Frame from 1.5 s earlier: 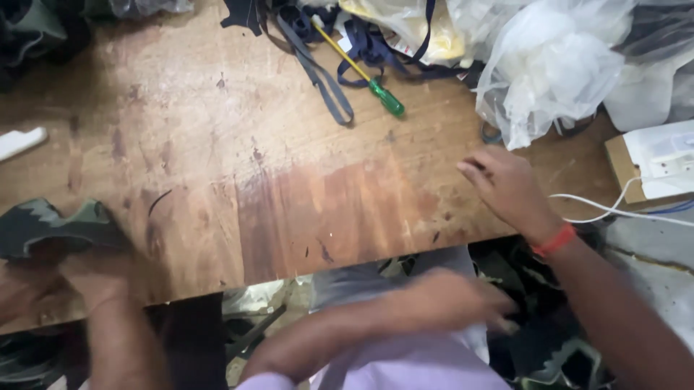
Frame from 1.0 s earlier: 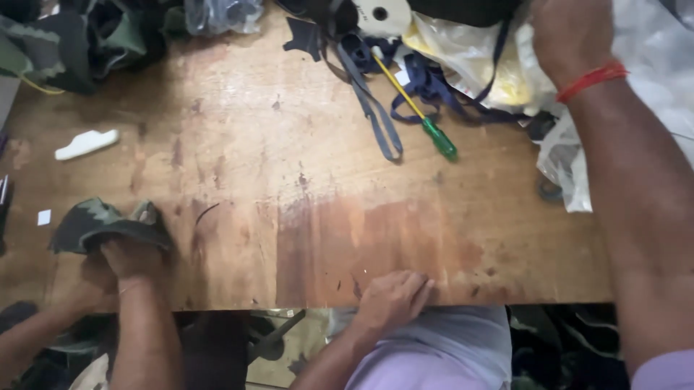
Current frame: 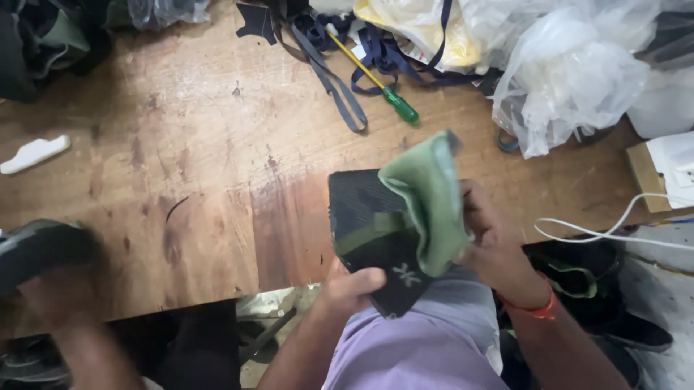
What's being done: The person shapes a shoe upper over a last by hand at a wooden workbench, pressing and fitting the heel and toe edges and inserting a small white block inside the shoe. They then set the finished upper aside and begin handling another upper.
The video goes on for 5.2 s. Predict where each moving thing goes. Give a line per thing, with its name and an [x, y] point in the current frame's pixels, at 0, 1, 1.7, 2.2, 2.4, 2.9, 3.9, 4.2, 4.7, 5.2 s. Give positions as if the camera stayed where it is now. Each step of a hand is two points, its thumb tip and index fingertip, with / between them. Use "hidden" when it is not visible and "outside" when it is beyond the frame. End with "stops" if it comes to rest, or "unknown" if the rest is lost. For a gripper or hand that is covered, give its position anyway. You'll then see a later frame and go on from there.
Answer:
black and green shoe upper: [399, 222] [414, 153] [417, 161] [420, 159] [423, 164] [409, 162] [442, 159] [422, 165] [428, 161] [398, 148]
left hand: [376, 264]/[397, 225] [398, 215]/[397, 179] [396, 209]/[400, 189] [398, 199]/[401, 186] [402, 208]/[407, 184] [424, 215]/[412, 193] [432, 193]/[427, 169] [431, 190]/[429, 159] [416, 204]/[420, 182] [390, 185]/[400, 160]
right hand: [447, 241]/[442, 191] [419, 181]/[414, 179] [429, 191]/[420, 175] [420, 194]/[424, 175] [424, 193]/[428, 179] [402, 190]/[406, 185] [437, 188]/[438, 184] [431, 178]/[426, 156] [422, 187]/[426, 182] [430, 190]/[429, 184]

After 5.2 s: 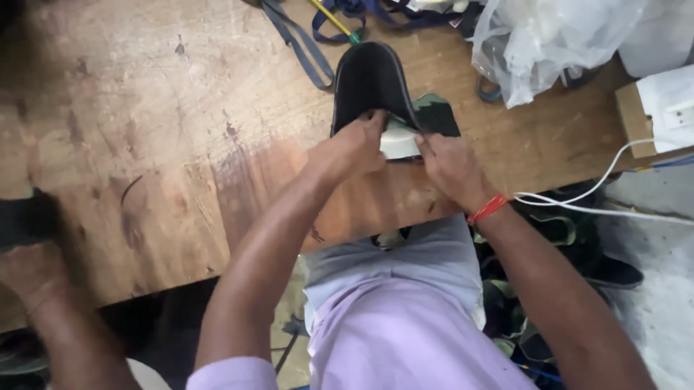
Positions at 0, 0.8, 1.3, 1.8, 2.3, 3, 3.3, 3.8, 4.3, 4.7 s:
black and green shoe upper: [385, 103] [407, 104] [407, 125] [398, 115] [411, 137] [410, 114] [423, 115] [348, 113] [361, 128] [374, 119]
left hand: [378, 145]/[387, 117] [403, 128]/[403, 117] [401, 137]/[402, 136] [398, 133]/[398, 127] [384, 188]/[399, 156] [383, 188]/[388, 173] [417, 211]/[422, 204] [351, 138]/[354, 131] [367, 158]/[372, 140] [386, 144]/[389, 109]
right hand: [421, 148]/[419, 141] [428, 147]/[419, 124] [419, 157]/[417, 144] [416, 153]/[407, 130] [423, 182]/[416, 162] [421, 159]/[415, 136] [405, 135]/[395, 117] [387, 134]/[392, 129] [395, 145]/[391, 130] [409, 140]/[404, 127]

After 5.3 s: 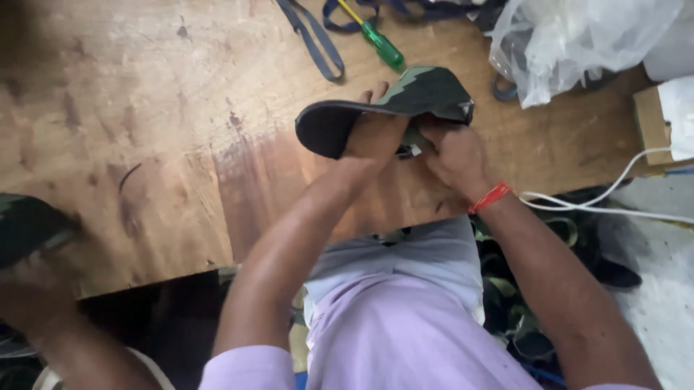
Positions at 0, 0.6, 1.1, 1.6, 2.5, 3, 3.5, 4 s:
black and green shoe upper: [390, 108] [391, 118] [389, 121] [400, 108] [405, 108] [426, 115] [442, 116] [446, 116]
left hand: [398, 121]/[406, 100] [384, 147]/[389, 111] [385, 146]/[386, 116] [405, 192]/[399, 171] [382, 157]/[380, 139] [381, 139]/[378, 128] [399, 136]/[397, 123] [406, 138]/[406, 124]
right hand: [427, 149]/[422, 133] [387, 188]/[408, 138] [423, 177]/[412, 147] [392, 157]/[388, 148] [392, 175]/[386, 154] [419, 138]/[405, 119] [399, 135]/[408, 104] [418, 117]/[420, 100]

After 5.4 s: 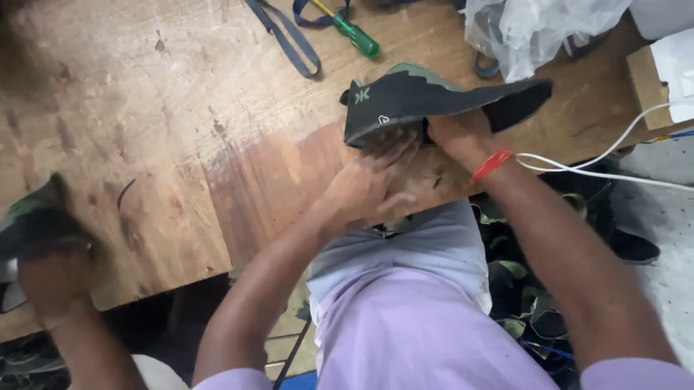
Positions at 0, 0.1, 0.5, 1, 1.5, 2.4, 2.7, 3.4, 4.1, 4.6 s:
black and green shoe upper: [428, 103] [425, 112] [428, 116] [435, 122] hidden hidden hidden hidden hidden hidden
black and green shoe upper with grey lining: hidden hidden hidden hidden hidden outside outside [418, 165] [410, 191] [394, 103]
left hand: [412, 199]/[413, 144] [411, 206]/[397, 172] [420, 204]/[407, 170] [379, 132]/[386, 82] [398, 114]/[403, 91] outside outside [402, 261]/[429, 208] [335, 110]/[315, 40] [440, 228]/[424, 222]
right hand: [424, 117]/[409, 100] [404, 142]/[390, 120] [412, 144]/[404, 127] [385, 198]/[379, 190] [372, 226]/[360, 215] [398, 184]/[397, 180] [398, 186]/[401, 171] [459, 160]/[470, 118] [445, 163]/[449, 118] [419, 126]/[424, 110]

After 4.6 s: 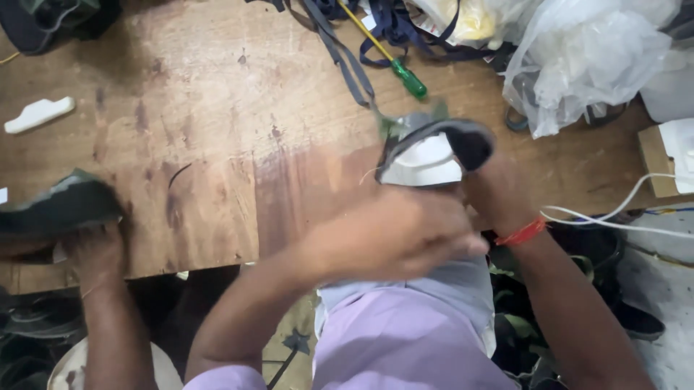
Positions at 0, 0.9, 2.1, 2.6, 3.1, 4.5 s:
black and green shoe upper with grey lining: [432, 146] [408, 120] [426, 132] [428, 132] [432, 139] [444, 133]
left hand: [469, 251]/[454, 246] [386, 173]/[395, 151] [404, 176]/[406, 159] [396, 179]/[408, 151] [420, 187]/[423, 166] [430, 163]/[431, 141]
right hand: [451, 169]/[457, 156] [425, 172]/[410, 152] [438, 160]/[440, 150] [420, 168]/[433, 151] [430, 175]/[431, 167] [431, 149]/[431, 135]

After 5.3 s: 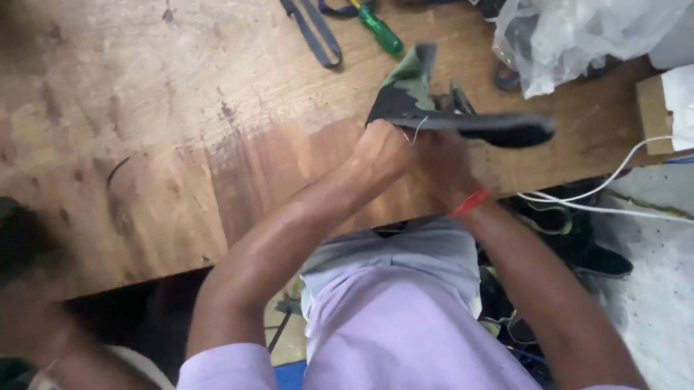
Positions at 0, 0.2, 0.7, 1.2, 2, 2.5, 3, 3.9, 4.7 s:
black and green shoe upper with grey lining: [439, 112] [446, 101] [396, 70] [388, 82] [380, 64] [446, 85] [385, 71] [418, 78] [412, 74]
left hand: [409, 136]/[412, 129] [392, 110]/[397, 102] [387, 113]/[396, 101] [366, 119]/[370, 101] [384, 108]/[386, 94] [429, 195]/[439, 173] [385, 99]/[390, 89] [394, 131]/[406, 102] [402, 129]/[405, 83]
right hand: [420, 129]/[417, 122] [416, 138]/[412, 126] [425, 136]/[406, 111] [417, 125]/[406, 118] [420, 115]/[418, 116] [424, 116]/[420, 111] [428, 114]/[421, 103] [426, 116]/[421, 100] [434, 131]/[427, 115]

